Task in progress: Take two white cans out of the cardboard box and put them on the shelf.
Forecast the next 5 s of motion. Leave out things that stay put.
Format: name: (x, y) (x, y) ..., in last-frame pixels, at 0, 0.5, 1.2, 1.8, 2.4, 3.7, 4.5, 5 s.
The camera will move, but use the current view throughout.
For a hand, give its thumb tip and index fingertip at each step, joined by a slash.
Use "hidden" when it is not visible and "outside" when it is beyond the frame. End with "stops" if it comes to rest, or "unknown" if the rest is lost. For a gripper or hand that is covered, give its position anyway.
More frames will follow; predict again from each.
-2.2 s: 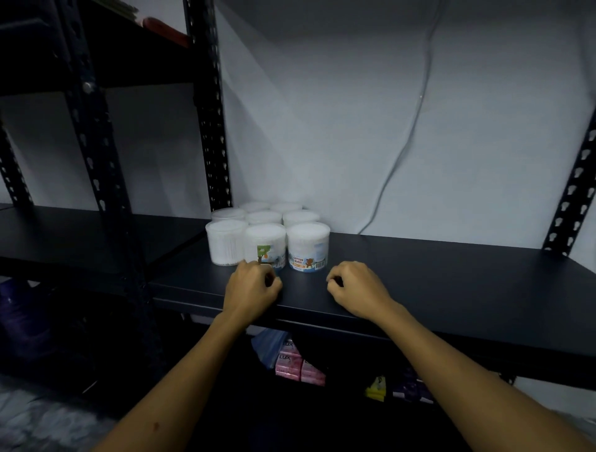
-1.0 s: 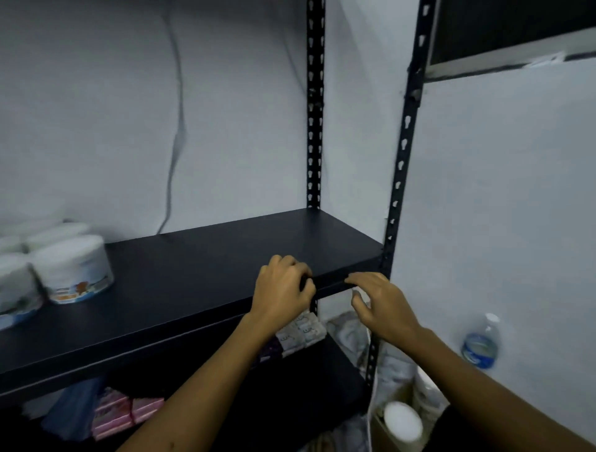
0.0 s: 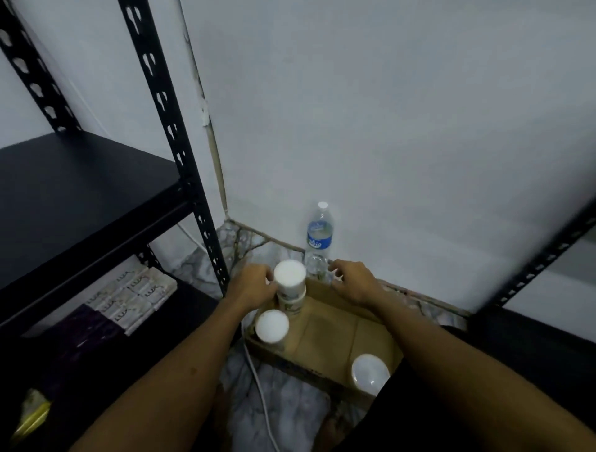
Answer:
white cotton bud can: (272, 329) (274, 323) (278, 324) (282, 311) (251, 332) (151, 236) outside outside
white cotton bud can: (290, 279) (290, 277) (293, 280) (311, 289) (297, 310) (265, 204) (59, 194) outside
left hand: (275, 282)/(270, 283) (277, 324)/(267, 308) (287, 339)/(270, 308) (288, 331)/(276, 292) (263, 348)/(247, 309) (164, 232)/(139, 181) outside outside
right hand: (330, 279)/(330, 271) (296, 291)/(301, 262) (283, 293)/(298, 272) (300, 302)/(317, 271) (282, 322)/(299, 293) (247, 220)/(274, 158) (15, 221)/(19, 138) outside

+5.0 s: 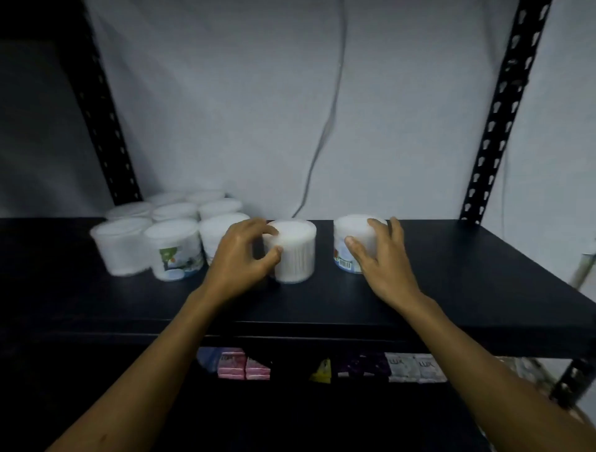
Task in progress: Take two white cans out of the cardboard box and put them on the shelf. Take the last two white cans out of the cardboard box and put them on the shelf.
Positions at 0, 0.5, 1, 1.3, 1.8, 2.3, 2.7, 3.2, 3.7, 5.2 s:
white cotton bud can: (292, 250) (258, 254) (260, 228) stops
white cotton bud can: (359, 243) (279, 224) (276, 207) (269, 201) stops
left hand: (278, 249)/(276, 237) (254, 259)/(232, 241) (254, 234)/(233, 228) (250, 232)/(232, 225) (247, 258)/(247, 231) (272, 270)/(263, 270) (306, 280)/(299, 283) (418, 298)/(411, 303) outside outside
right hand: (352, 237)/(370, 220) (290, 249)/(284, 221) (288, 240)/(276, 216) (286, 240)/(272, 211) (297, 244)/(294, 232) (320, 264)/(314, 257) (363, 285)/(357, 275) (499, 338)/(486, 317) outside outside

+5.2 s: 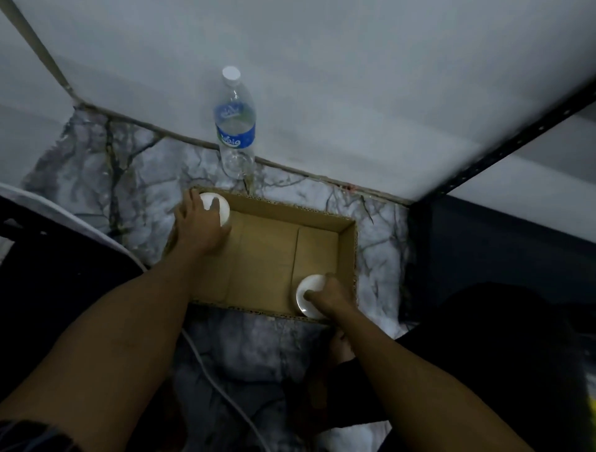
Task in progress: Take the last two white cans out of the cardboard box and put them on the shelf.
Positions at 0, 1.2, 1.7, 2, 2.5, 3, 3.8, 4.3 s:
white cotton bud can: (212, 212) (232, 272) (190, 308) (186, 326) (147, 332) hidden hidden hidden
white cotton bud can: (314, 296) (297, 290) (282, 303) (277, 322) (265, 293) (177, 141) hidden hidden
left hand: (231, 222)/(212, 195) (259, 282)/(233, 248) (221, 319)/(204, 289) (214, 351)/(186, 306) (183, 330)/(125, 274) unknown
right hand: (304, 293)/(324, 276) (275, 292)/(295, 265) (259, 310)/(279, 277) (259, 329)/(277, 288) (242, 303)/(250, 241) (130, 158)/outside unknown

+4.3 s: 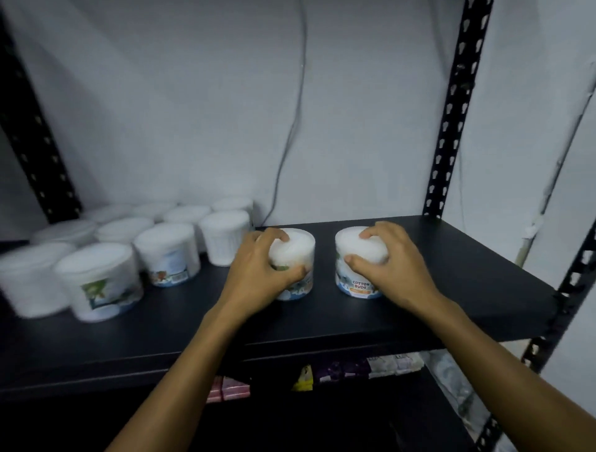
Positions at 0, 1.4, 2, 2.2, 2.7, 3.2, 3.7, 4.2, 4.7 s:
white cotton bud can: (292, 264) (260, 264) (264, 262) (264, 263) (265, 261) (314, 237) (375, 215) (390, 206) (386, 204)
white cotton bud can: (360, 262) (317, 258) (319, 258) (319, 261) (320, 258) (360, 234) (413, 212) (426, 204) (422, 202)
left hand: (305, 269)/(291, 241) (271, 283)/(245, 241) (267, 283)/(243, 235) (267, 286)/(238, 232) (266, 285)/(247, 240) (314, 258)/(299, 223) (376, 233)/(363, 204) (394, 221)/(377, 196) (386, 222)/(368, 184)
right hand: (349, 259)/(360, 236) (335, 262)/(338, 231) (329, 266)/(332, 243) (335, 262)/(333, 237) (329, 267)/(330, 242) (368, 243)/(365, 222) (423, 219)/(421, 202) (435, 212)/(433, 193) (435, 212)/(436, 186)

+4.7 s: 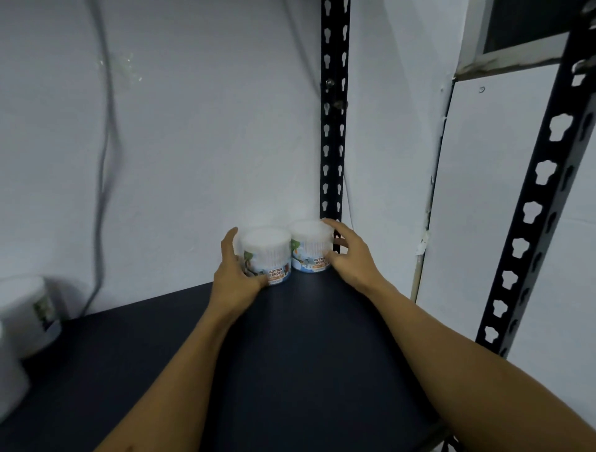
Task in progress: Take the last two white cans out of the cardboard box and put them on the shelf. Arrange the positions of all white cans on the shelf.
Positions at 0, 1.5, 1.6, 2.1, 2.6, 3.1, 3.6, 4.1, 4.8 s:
left hand: (271, 277)/(241, 229) (269, 279)/(243, 234) (269, 278)/(243, 233) (269, 277)/(246, 243) (251, 276)/(228, 256) (242, 337)/(236, 322) (162, 407)/(162, 399) outside outside
right hand: (328, 253)/(325, 221) (326, 247)/(328, 229) (326, 247)/(327, 229) (325, 247)/(328, 229) (343, 262)/(341, 248) (336, 313)/(332, 306) (305, 365)/(303, 346) (54, 425)/(65, 347) outside

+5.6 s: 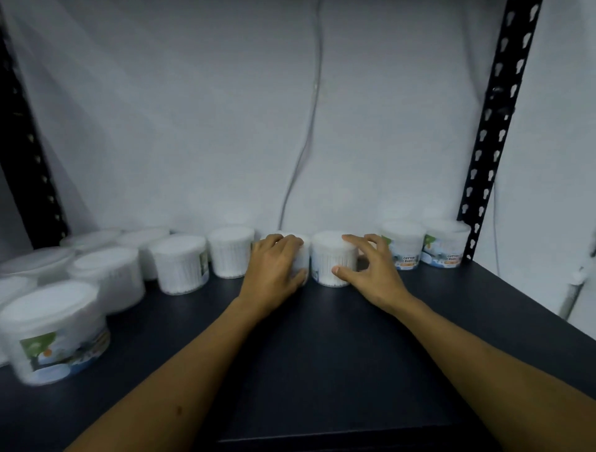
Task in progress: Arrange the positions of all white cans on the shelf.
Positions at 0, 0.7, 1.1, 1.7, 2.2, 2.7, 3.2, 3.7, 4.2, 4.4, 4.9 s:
white cotton bud can: (334, 258) (341, 253) (339, 251) (344, 253) (342, 253) (345, 251) (349, 250) (354, 247) stops
white cotton bud can: (287, 259) (287, 253) (292, 251) (295, 252) (289, 252) (302, 250) (307, 249) stops
left hand: (302, 273)/(298, 248) (276, 265)/(281, 225) (291, 261)/(277, 225) (285, 259)/(286, 235) (287, 261)/(284, 236) (304, 259)/(293, 236) (310, 259)/(301, 234) (303, 261)/(296, 226) (308, 260)/(287, 226) (308, 259)/(296, 237) (308, 259)/(299, 238)
right hand: (335, 271)/(341, 237) (335, 257)/(343, 236) (349, 254)/(341, 232) (349, 250)/(343, 238) (345, 250)/(343, 240) (351, 245)/(349, 238) (371, 248)/(357, 235) (365, 244)/(364, 234) stops

